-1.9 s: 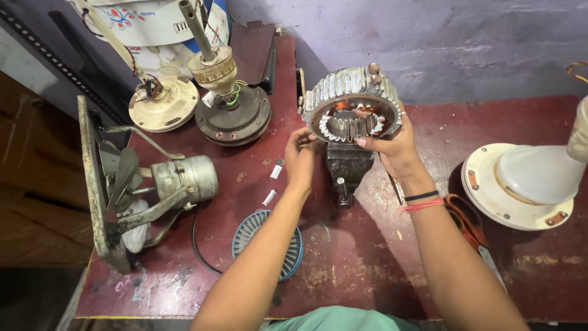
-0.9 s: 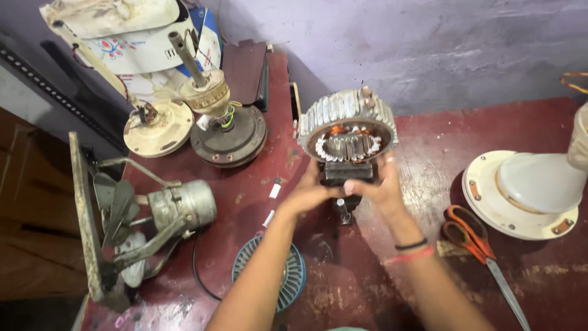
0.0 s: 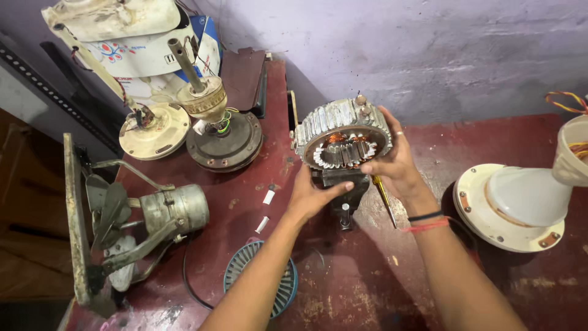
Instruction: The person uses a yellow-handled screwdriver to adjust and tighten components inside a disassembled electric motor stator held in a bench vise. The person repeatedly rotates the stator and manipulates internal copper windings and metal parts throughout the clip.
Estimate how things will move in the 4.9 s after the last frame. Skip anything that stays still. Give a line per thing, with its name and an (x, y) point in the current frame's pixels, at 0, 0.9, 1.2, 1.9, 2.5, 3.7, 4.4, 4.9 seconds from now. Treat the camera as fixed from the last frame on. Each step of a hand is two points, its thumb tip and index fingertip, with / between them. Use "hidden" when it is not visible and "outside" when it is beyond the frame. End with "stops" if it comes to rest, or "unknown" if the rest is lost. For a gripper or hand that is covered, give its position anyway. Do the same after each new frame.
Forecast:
left hand: (351, 186)/(325, 157) (352, 181)/(324, 154) (326, 179)/(297, 155) (363, 193)/(367, 174) (369, 197)/(366, 179) (363, 187)/(366, 171) (363, 186)/(363, 176) (372, 246)/(391, 236)
right hand: (363, 168)/(375, 110) (361, 172)/(367, 130) (368, 180)/(375, 165) (379, 222)/(381, 215) (374, 241)/(373, 229) (383, 169)/(402, 125) (358, 165)/(355, 138) (358, 167)/(355, 139)

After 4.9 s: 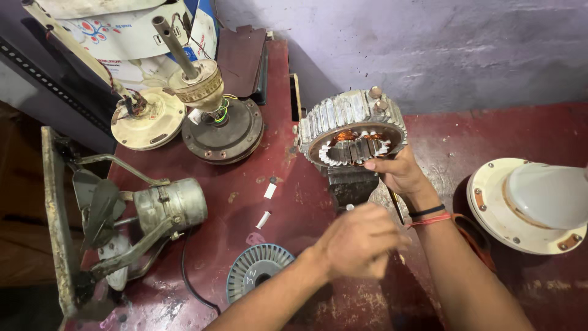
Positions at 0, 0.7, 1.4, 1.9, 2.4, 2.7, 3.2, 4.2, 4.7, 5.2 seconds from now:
left hand: (381, 253)/(404, 244) (355, 192)/(362, 172) (361, 191)/(362, 168) (374, 194)/(383, 175) (376, 195)/(377, 179) (377, 193)/(373, 185) (367, 183)/(363, 178) (282, 121)/(302, 122) (310, 115)/(335, 115) (307, 120)/(329, 117)
right hand: (368, 165)/(365, 132) (397, 174)/(395, 133) (382, 185)/(384, 178) (379, 226)/(382, 210) (393, 200)/(390, 185) (383, 177)/(381, 167) (388, 184)/(392, 173) (364, 176)/(361, 154) (361, 174)/(356, 145) (363, 186)/(370, 166)

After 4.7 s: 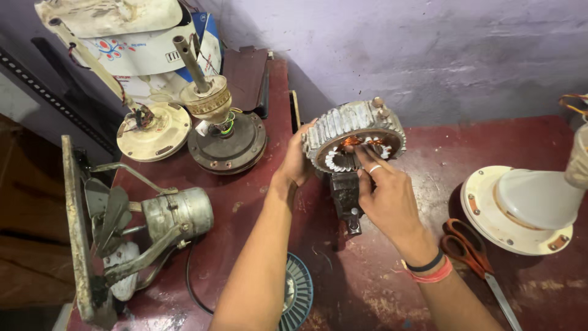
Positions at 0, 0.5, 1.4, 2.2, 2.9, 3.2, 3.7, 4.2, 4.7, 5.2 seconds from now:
yellow-handled screwdriver: (385, 168) (385, 168) (385, 168) (385, 168) (385, 168) (385, 168) (385, 168) (385, 168) (385, 168) (385, 190)
left hand: (311, 121)/(334, 122) (308, 126)/(328, 124) (305, 120)/(335, 123) (305, 122)/(332, 123) (303, 122)/(329, 123) (300, 127)/(323, 127) (302, 137)/(319, 130) (303, 145)/(319, 120) (360, 172)/(349, 140) (358, 173)/(349, 141)
right hand: (361, 173)/(357, 145) (364, 183)/(371, 164) (366, 173)/(370, 175) (366, 171)/(406, 147) (366, 163)/(372, 112) (366, 163)/(371, 120) (361, 165)/(366, 129) (367, 172)/(367, 140) (367, 169)/(367, 138) (394, 203)/(407, 198)

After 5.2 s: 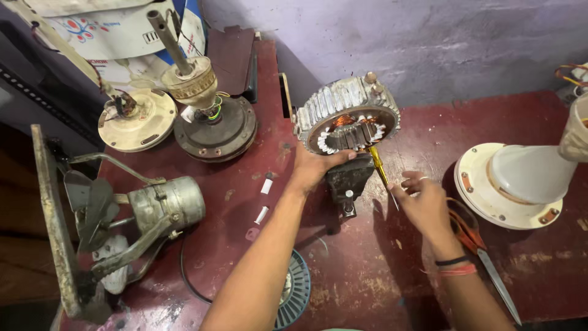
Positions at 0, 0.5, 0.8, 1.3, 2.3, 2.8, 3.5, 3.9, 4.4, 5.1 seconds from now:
yellow-handled screwdriver: (382, 173) (412, 156) (478, 163) (430, 146) (422, 192) (420, 200) (427, 219) (430, 209) (484, 187) (392, 201)
right hand: (392, 186)/(404, 180) (401, 183)/(397, 182) (408, 162)/(408, 153) (373, 145)/(381, 142) (374, 167)/(379, 163) (375, 167)/(384, 163) (381, 174)/(385, 170) (386, 172)/(389, 170) (431, 179)/(422, 186) (431, 117)/(410, 105)

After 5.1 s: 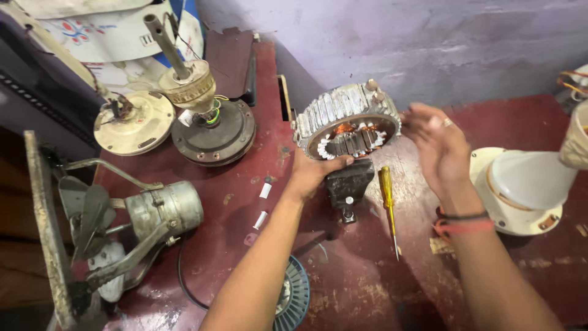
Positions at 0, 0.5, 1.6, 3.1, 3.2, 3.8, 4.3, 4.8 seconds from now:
yellow-handled screwdriver: (390, 208) (390, 208) (390, 208) (390, 208) (395, 209) (411, 15) (314, 42) (309, 49)
left hand: (351, 161)/(342, 130) (353, 158)/(339, 127) (359, 160)/(344, 132) (338, 164)/(311, 112) (345, 167)/(321, 117) (360, 158)/(342, 128) stops
right hand: (433, 124)/(411, 111) (412, 92)/(361, 91) (393, 168)/(411, 123) (390, 196)/(410, 188) (391, 201)/(407, 194) (417, 3)/outside (322, 59)/(320, 44) (319, 68)/(319, 48)

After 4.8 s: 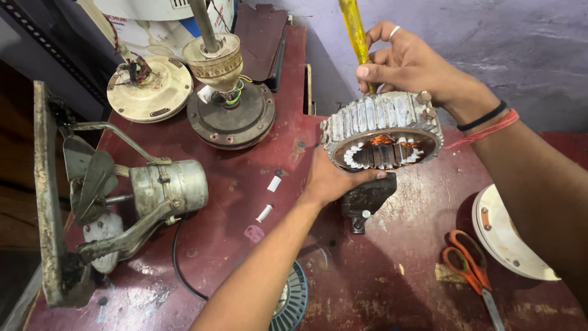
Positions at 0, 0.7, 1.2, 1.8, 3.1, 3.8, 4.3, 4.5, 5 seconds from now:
yellow-handled screwdriver: (361, 51) (357, 58) (415, 58) (442, 208) (415, 241) stops
left hand: (383, 175)/(370, 140) (385, 177)/(370, 140) (384, 177)/(371, 139) (385, 178)/(371, 142) (409, 185)/(395, 165) (401, 188)/(396, 173) (405, 191)/(398, 173) (406, 190)/(399, 172) (398, 191)/(394, 180)
right hand: (362, 72)/(365, 50) (358, 79)/(358, 55) (407, 62)/(414, 58) (436, 200)/(439, 194) (451, 111)/(408, 104) (465, 138)/(418, 104) (464, 137)/(414, 105) (456, 140)/(409, 118) (388, 171)/(389, 143)

